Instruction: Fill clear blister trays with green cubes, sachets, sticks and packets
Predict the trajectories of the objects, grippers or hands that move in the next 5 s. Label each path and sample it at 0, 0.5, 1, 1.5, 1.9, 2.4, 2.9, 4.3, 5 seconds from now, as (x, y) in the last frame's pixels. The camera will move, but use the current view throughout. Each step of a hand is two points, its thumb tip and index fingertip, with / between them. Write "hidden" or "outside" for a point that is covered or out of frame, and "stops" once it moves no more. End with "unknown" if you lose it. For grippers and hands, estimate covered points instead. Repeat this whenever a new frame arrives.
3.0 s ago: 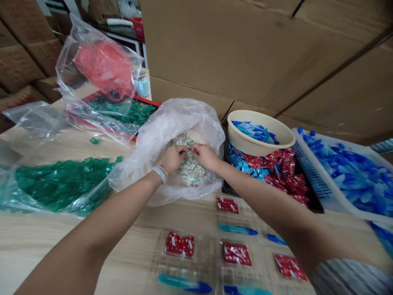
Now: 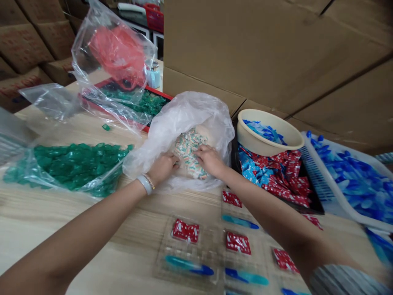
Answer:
small stack of green-and-white sachets: (177, 161) (181, 159) (192, 161) (189, 163) (192, 158) (190, 155) (194, 164) (179, 161) (182, 159)
small stack of green-and-white sachets: (197, 153) (203, 152) (202, 152) (199, 154) (199, 154) (201, 152) (200, 156) (209, 147) (203, 148)
left hand: (179, 166)/(180, 164) (183, 162)/(185, 162) (194, 163)/(197, 163) (192, 165)/(194, 164) (195, 161)/(198, 161) (193, 158)/(195, 158) (196, 165)/(201, 166) (181, 163)/(185, 161) (184, 165)/(185, 164)
right hand: (197, 159)/(193, 156) (202, 155)/(200, 154) (201, 153)/(199, 155) (198, 157)/(198, 156) (199, 155)/(197, 154) (198, 152)/(197, 153) (201, 157)/(196, 155) (207, 151)/(204, 151) (205, 153)/(201, 153)

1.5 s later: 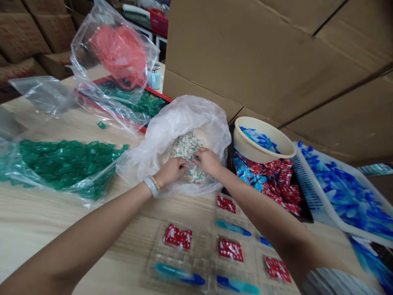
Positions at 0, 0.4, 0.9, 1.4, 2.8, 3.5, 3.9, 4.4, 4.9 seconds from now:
small stack of green-and-white sachets: (185, 166) (189, 161) (187, 158) (190, 167) (175, 164) (179, 161) (209, 239) (205, 241) (207, 237)
small stack of green-and-white sachets: (196, 157) (196, 157) (198, 155) (197, 159) (206, 151) (200, 151) (244, 195) (276, 249) (263, 252)
left hand: (188, 168)/(191, 167) (192, 164)/(195, 165) (190, 162)/(192, 161) (193, 169)/(198, 170) (177, 165)/(182, 164) (181, 168)/(181, 167) (214, 253)/(217, 246) (213, 258)/(214, 249) (209, 260)/(217, 250)
right hand: (194, 160)/(195, 159) (196, 158)/(194, 158) (195, 156)/(194, 156) (198, 161)/(193, 159) (204, 155)/(201, 155) (202, 157)/(198, 156) (249, 208)/(247, 202) (294, 274)/(287, 262) (279, 270)/(272, 263)

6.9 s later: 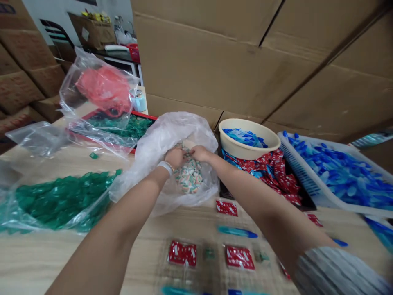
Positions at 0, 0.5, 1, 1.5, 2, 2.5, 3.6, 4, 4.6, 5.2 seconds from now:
small stack of green-and-white sachets: hidden (185, 156) (168, 180) (169, 184) (171, 187) (172, 187) (164, 184) (164, 185) stops
small stack of green-and-white sachets: hidden (191, 157) (178, 180) (175, 185) (177, 187) (182, 187) (176, 179) (175, 182) (175, 183) (168, 181)
left hand: (186, 158)/(186, 155) (184, 158)/(182, 161) (170, 183)/(173, 184) (169, 188)/(176, 186) (172, 189)/(176, 186) (171, 190)/(177, 185) (163, 189)/(164, 187) (163, 189)/(164, 190) (164, 192)/(169, 190) (163, 192)/(169, 190)
right hand: (194, 156)/(191, 157) (191, 160)/(188, 160) (178, 180)/(177, 182) (173, 188)/(173, 189) (177, 186)/(176, 186) (182, 188)/(182, 190) (176, 180)/(172, 179) (175, 184)/(173, 181) (177, 185)/(171, 186) (170, 184)/(166, 185)

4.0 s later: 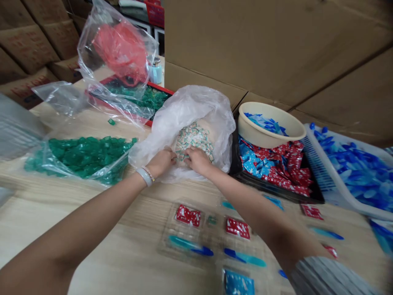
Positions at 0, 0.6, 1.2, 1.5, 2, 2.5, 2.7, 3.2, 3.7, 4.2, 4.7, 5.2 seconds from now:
small stack of green-and-white sachets: (176, 158) (176, 161) (174, 160) (172, 157) (171, 156) (172, 157) (176, 157) (184, 155) outside outside outside outside
small stack of green-and-white sachets: (186, 157) (185, 158) (177, 155) (179, 150) (176, 143) (182, 151) (182, 155) (217, 161) hidden outside outside outside
right hand: (186, 159)/(185, 157) (188, 160)/(182, 160) (182, 158)/(178, 159) (181, 152)/(177, 152) (183, 148)/(179, 147) (187, 155)/(184, 157) (186, 159)/(183, 159) (210, 155)/(208, 155) outside outside outside outside

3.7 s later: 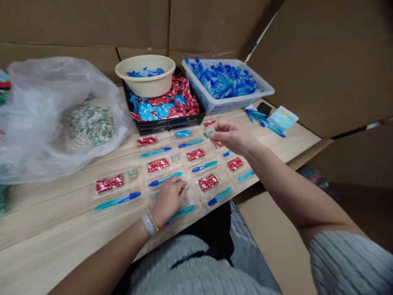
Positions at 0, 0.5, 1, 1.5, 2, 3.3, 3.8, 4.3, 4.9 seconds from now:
small stack of green-and-white sachets: (209, 132) (241, 169) (231, 171) (229, 168) (200, 174) hidden hidden hidden hidden
small stack of green-and-white sachets: hidden hidden hidden hidden hidden hidden (58, 136) (74, 141) (78, 143)
small stack of green-and-white sachets: hidden hidden hidden hidden hidden hidden (79, 115) (87, 137) (85, 137)
left hand: (186, 188)/(189, 187) (190, 190)/(190, 185) (191, 205)/(194, 189) (229, 189)/(228, 172) (117, 141)/(119, 133) unknown
right hand: (208, 135)/(210, 134) (235, 170)/(230, 168) (231, 171)/(225, 170) (231, 171)/(228, 175) (143, 136)/(147, 142) unknown

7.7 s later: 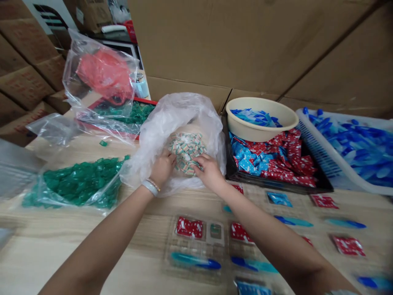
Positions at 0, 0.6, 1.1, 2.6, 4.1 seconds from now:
small stack of green-and-white sachets: (174, 159) (176, 161) (173, 152) (174, 166) (175, 172)
small stack of green-and-white sachets: (196, 165) (196, 166) (195, 166) (195, 169) (181, 177)
left hand: (176, 161)/(177, 160) (177, 164)/(182, 159) (175, 156)/(177, 156) (175, 169)/(178, 165) (177, 175)/(179, 177)
right hand: (192, 165)/(190, 162) (192, 166)/(190, 163) (192, 168)/(189, 165) (191, 170)/(189, 167) (180, 180)/(178, 177)

